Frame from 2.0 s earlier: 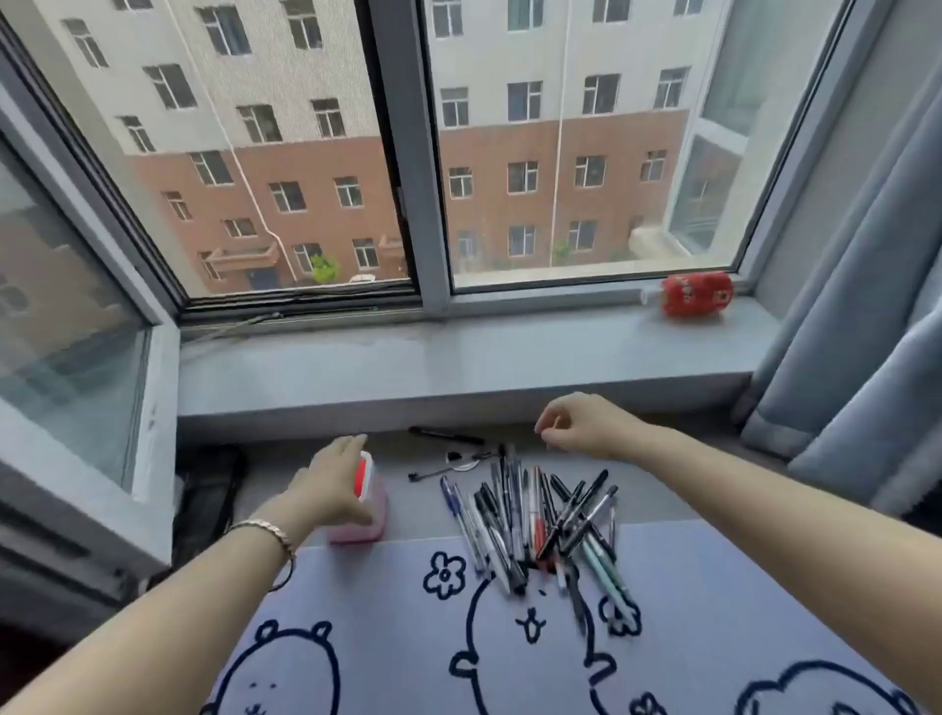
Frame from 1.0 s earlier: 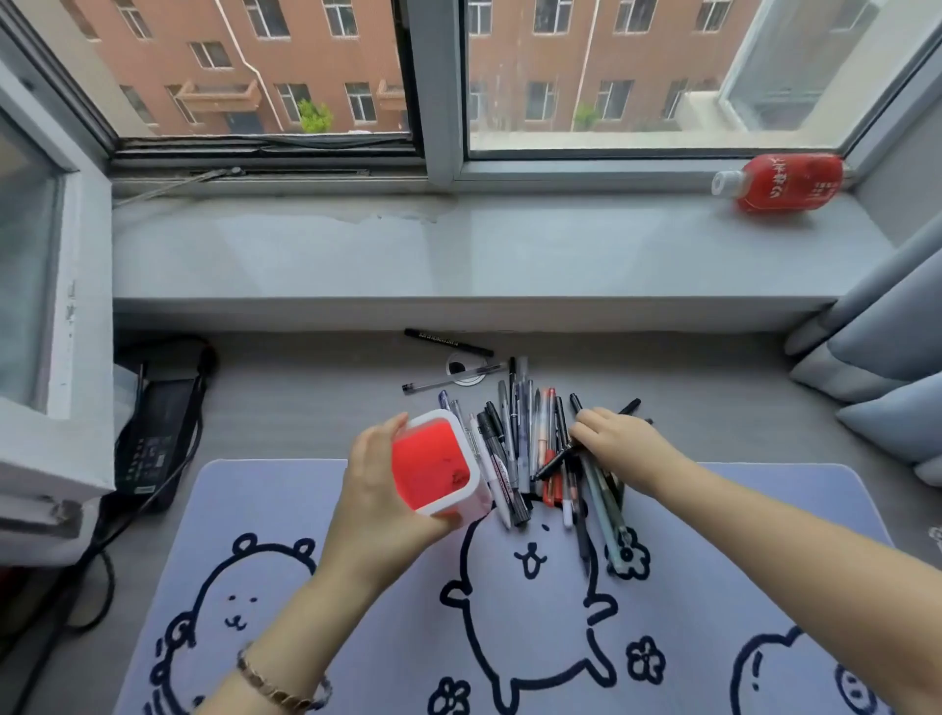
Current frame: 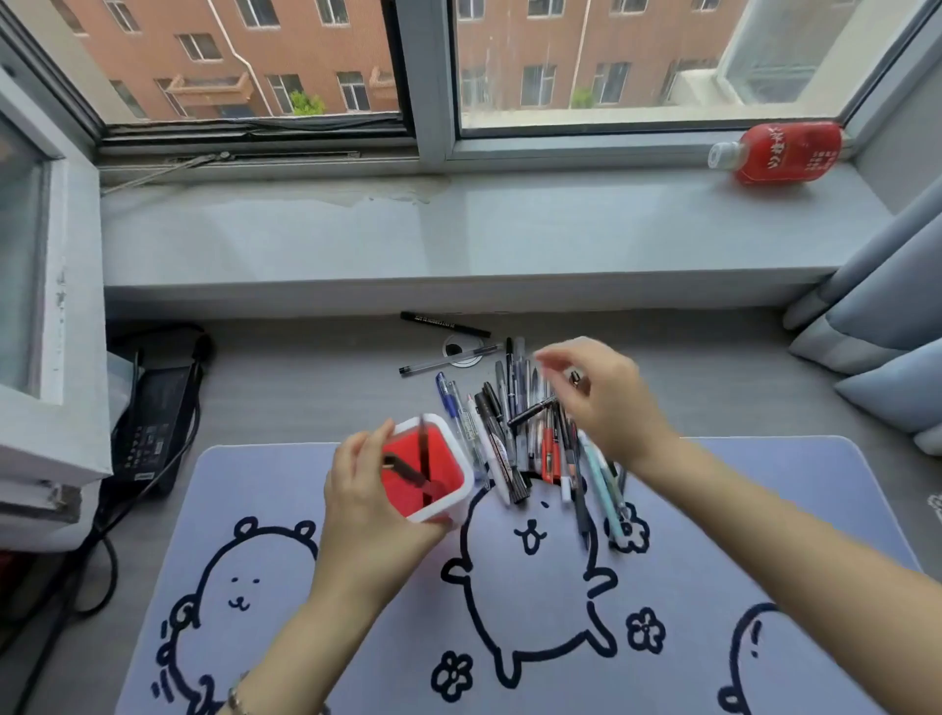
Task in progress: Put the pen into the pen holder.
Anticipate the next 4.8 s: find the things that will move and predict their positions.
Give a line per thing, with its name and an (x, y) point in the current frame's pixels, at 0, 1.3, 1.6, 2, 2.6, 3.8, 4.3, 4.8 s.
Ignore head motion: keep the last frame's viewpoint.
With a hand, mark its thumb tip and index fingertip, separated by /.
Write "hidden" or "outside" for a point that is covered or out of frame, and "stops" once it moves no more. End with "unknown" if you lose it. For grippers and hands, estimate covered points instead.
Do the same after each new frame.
red and white pen holder: (427, 470) (481, 469) (475, 472) (464, 481) (454, 489) (633, 411) (606, 441) (578, 451)
black and brownish pen pair: (417, 464) (478, 463) (460, 455) (448, 461) (436, 473) hidden hidden hidden
bunch of black pens: (542, 408) (532, 414) (493, 453) (479, 458) (469, 466) (663, 425) (632, 452) (595, 464)
white and gray pen pair: (611, 472) (611, 472) (611, 472) (586, 417) (624, 369) (637, 429) (608, 457) (565, 486)
blue-capped and clear pen pair: (453, 407) (453, 407) (453, 407) (453, 407) (453, 407) (457, 415) (431, 415) (521, 425)
left hand: (456, 517)/(399, 417) (522, 502)/(483, 409) (498, 515)/(448, 414) (487, 526)/(438, 424) (473, 536)/(426, 434) (471, 397)/(445, 404) (441, 404)/(436, 411) (565, 439)/(496, 337)
right hand: (543, 370)/(532, 356) (497, 417)/(506, 342) (596, 395)/(603, 377) (584, 418)/(599, 418) (617, 347)/(616, 347) (621, 465)/(657, 362) (594, 491)/(627, 387) (561, 506)/(591, 393)

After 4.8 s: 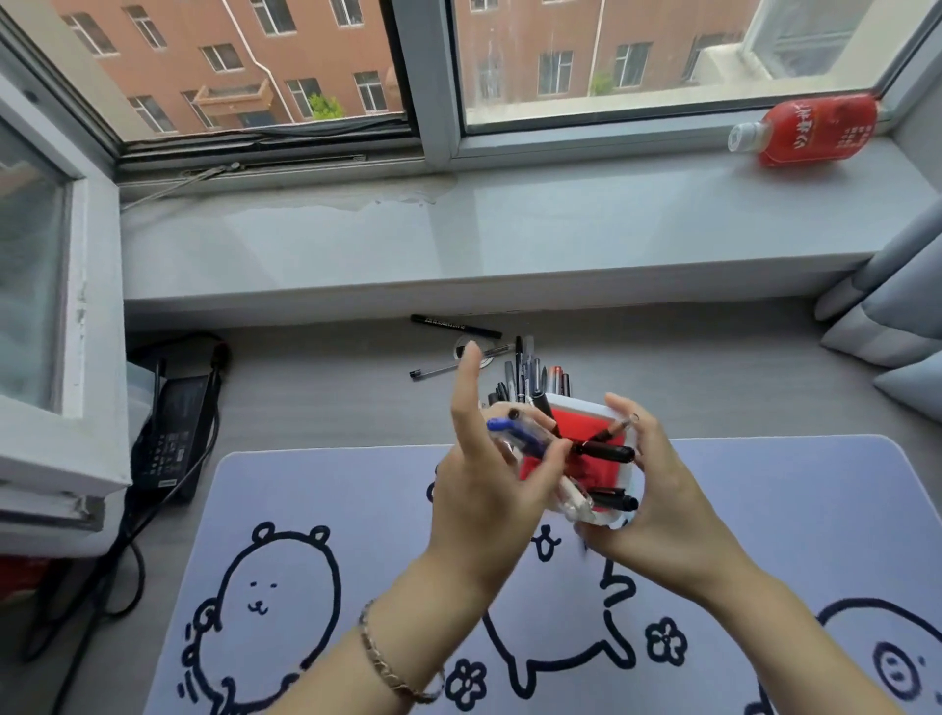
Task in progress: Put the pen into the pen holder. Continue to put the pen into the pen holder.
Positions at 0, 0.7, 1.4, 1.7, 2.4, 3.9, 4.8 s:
red and white pen holder: (586, 460) (632, 393) (623, 425) (587, 451) (624, 476) (597, 503) (610, 502)
bunch of black pens: (606, 472) (655, 413) (646, 445) (604, 477) hidden hidden hidden
blue-capped and clear pen pair: (523, 435) (601, 374) (587, 405) (566, 434) hidden hidden hidden
black and clear pen pair: (456, 343) (472, 332) (417, 316) (498, 376) hidden hidden hidden
white pen and black marker bunch: (501, 445) (501, 445) (501, 445) (501, 445) (501, 445) (548, 440) (607, 479)
left hand: (570, 448)/(492, 346) (477, 344)/(468, 307) (430, 326)/(440, 318) (528, 364)/(546, 358) (620, 486)/(622, 414) (580, 426)/(552, 379) (562, 444)/(563, 358)
right hand: (569, 517)/(597, 400) (624, 449)/(654, 346) (614, 483)/(639, 374) (580, 510)/(600, 399) (604, 532)/(622, 430) (587, 563)/(599, 450) (594, 561)/(616, 445)

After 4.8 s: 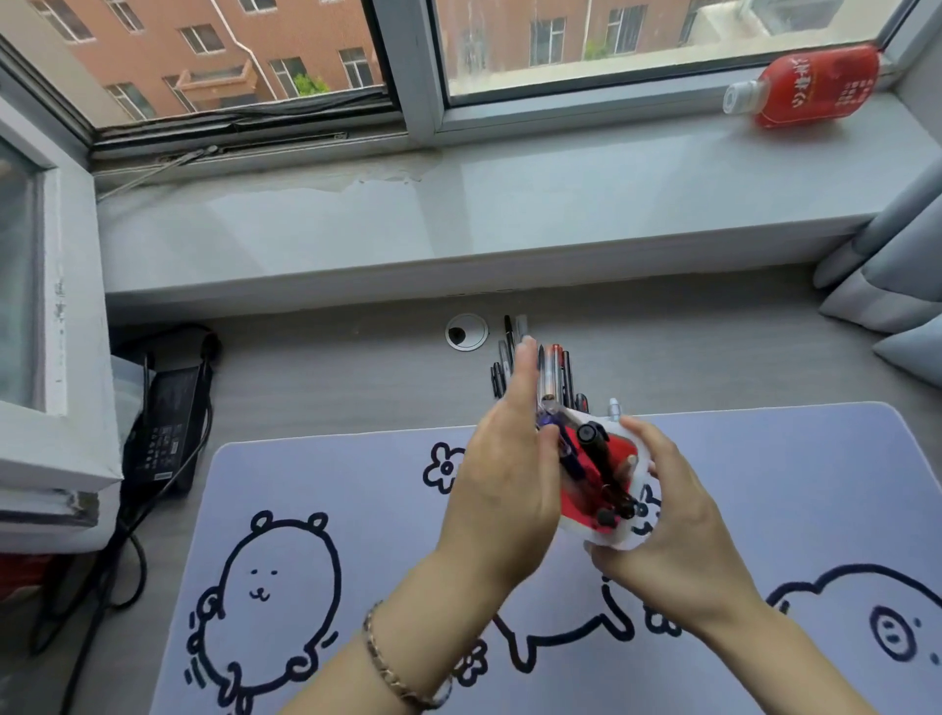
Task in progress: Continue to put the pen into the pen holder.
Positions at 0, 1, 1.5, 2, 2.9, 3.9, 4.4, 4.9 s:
red and white pen holder: (603, 479) (671, 438) (619, 456) (622, 464) (605, 460) (671, 423) (656, 422) (618, 459)
gray and black pen pair: (500, 376) (480, 378) (524, 428) (426, 377) (529, 394) hidden hidden hidden
bunch of black and frosted pens: (517, 333) (517, 333) (517, 333) (517, 333) (517, 333) (517, 333) (547, 318) hidden
left hand: (552, 424)/(550, 335) (483, 370)/(483, 388) (538, 443)/(531, 442) (420, 310)/(419, 265) (546, 375)/(555, 336) (533, 365)/(507, 351) (519, 366)/(519, 381) (485, 404)/(501, 383)
right hand: (589, 538)/(608, 422) (652, 495)/(691, 390) (619, 510)/(634, 397) (619, 522)/(641, 404) (585, 507)/(603, 404) (652, 475)/(687, 375) (638, 476)/(672, 378) (604, 508)/(630, 401)

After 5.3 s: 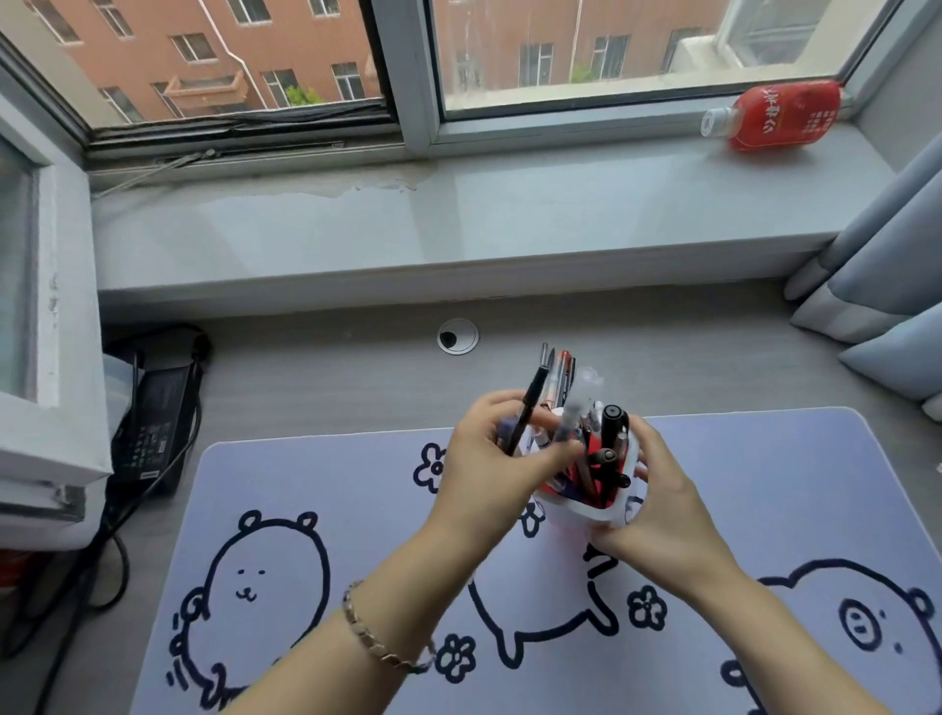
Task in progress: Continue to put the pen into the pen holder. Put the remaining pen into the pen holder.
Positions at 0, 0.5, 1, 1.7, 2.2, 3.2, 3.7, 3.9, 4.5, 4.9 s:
red and white pen holder: (592, 469) (587, 472) (602, 474) (605, 471) (610, 467) (604, 474) (599, 489) (546, 496) (452, 475) (461, 473)
bunch of black and frosted pens: (537, 408) (534, 415) (456, 500) (573, 467) (418, 493) (559, 472) hidden hidden hidden hidden
dark and mint pen pair: hidden hidden hidden hidden hidden hidden hidden hidden (584, 455) (636, 420)
left hand: (581, 447)/(572, 430) (548, 406)/(557, 345) (473, 440)/(489, 421) (579, 457)/(561, 437) (422, 403)/(442, 393) (556, 453)/(553, 465) (647, 506)/(601, 369) (560, 579)/(536, 391) (466, 524)/(431, 406) (474, 517)/(443, 396)
right hand: (594, 528)/(599, 410) (591, 523)/(596, 413) (602, 519)/(627, 417) (598, 515)/(602, 414) (602, 512)/(635, 405) (599, 521)/(618, 413) (574, 543)/(588, 424) (557, 551)/(558, 435) (569, 435)/(600, 419) (629, 387)/(647, 339)

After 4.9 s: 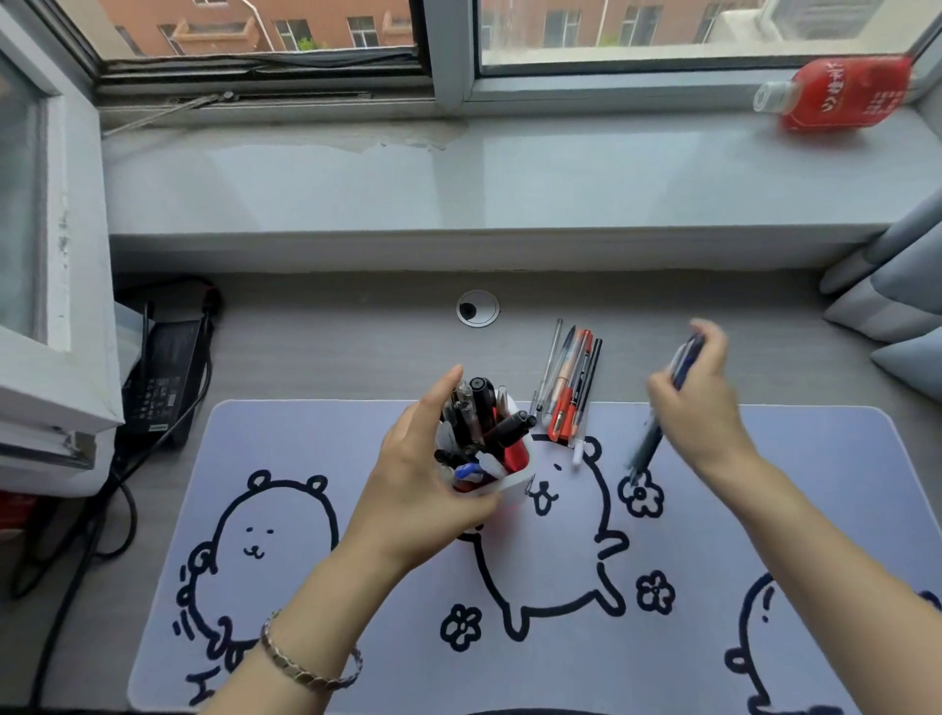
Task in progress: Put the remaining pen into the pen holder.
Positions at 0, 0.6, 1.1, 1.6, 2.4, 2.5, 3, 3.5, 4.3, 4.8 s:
red and white pen holder: (487, 447) (529, 464) (536, 463) (468, 430) (491, 450) (501, 453) (534, 473) (534, 475) (467, 457) (480, 467)
dark and mint pen pair: (664, 405) (600, 454) hidden hidden hidden hidden hidden hidden hidden hidden
white and black pen pair: (587, 398) (587, 398) (587, 398) (585, 396) (673, 358) (713, 366) (612, 447) (568, 495) hidden hidden
pair of red pens: (570, 389) (570, 389) (570, 389) (570, 389) (570, 389) (570, 389) (570, 389) (570, 389) (562, 412) (588, 389)
left hand: (497, 492)/(475, 366) (574, 510)/(521, 366) (574, 519)/(536, 379) (498, 481)/(448, 351) (499, 492)/(475, 369) (512, 498)/(488, 373) (551, 526)/(522, 388) (566, 542)/(519, 385) (497, 508)/(436, 371) (500, 520)/(463, 388)
right hand: (661, 371)/(684, 322) (579, 428)/(598, 422) (538, 495)/(546, 399) (609, 395)/(578, 387) (657, 349)/(655, 351) (682, 354)/(692, 350) (566, 459)/(564, 445) (544, 504)/(546, 403) (579, 417)/(550, 396) (593, 393)/(589, 389)

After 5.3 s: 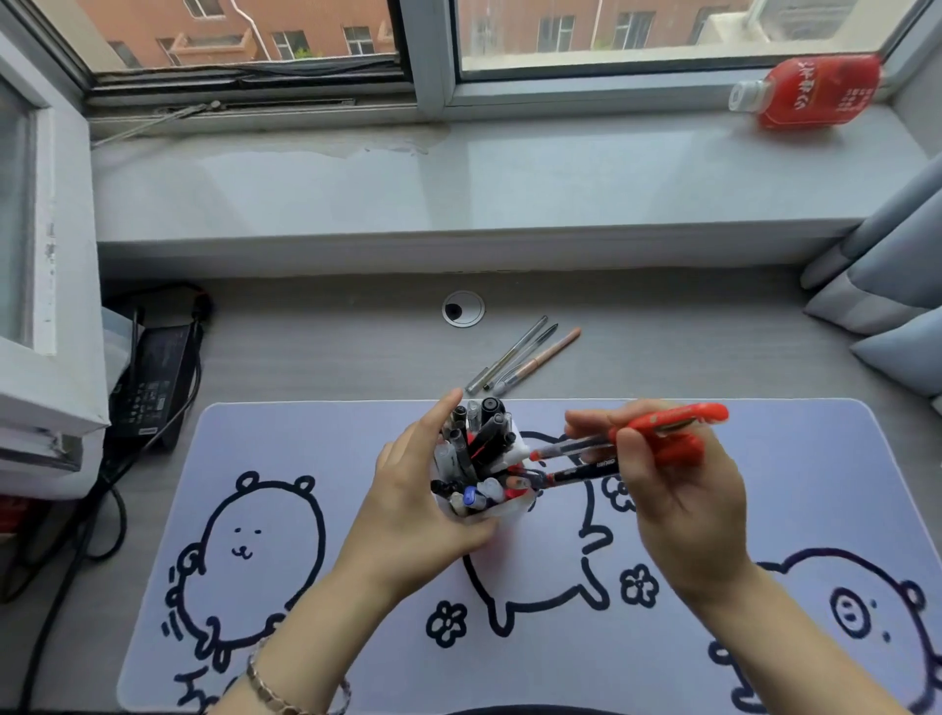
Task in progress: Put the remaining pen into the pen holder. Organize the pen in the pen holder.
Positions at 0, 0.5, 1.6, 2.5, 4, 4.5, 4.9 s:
red and white pen holder: (484, 469) (508, 462) (481, 429) (506, 421) (500, 439) (505, 430) (502, 426)
pair of red pens: (633, 445) (605, 422) hidden (523, 416) (512, 402) stops
pale pink pen: (540, 361) (540, 361) (540, 361) (559, 360) (519, 432) stops
pair of clear gray pens: (514, 355) (514, 355) (514, 355) (514, 355) (514, 355) (483, 354) (643, 350)
left hand: (498, 519)/(474, 394) (527, 519)/(502, 385) (490, 466)/(481, 352) (549, 420)/(524, 389) (504, 377)/(522, 378) (503, 378)/(521, 379) (542, 466)/(532, 372)
right hand: (632, 422)/(605, 411) (593, 400)/(566, 400) (462, 440)/(491, 360) (571, 376)/(571, 370) (587, 387)/(556, 357) (513, 355)/(510, 353) (595, 341)/(636, 365)

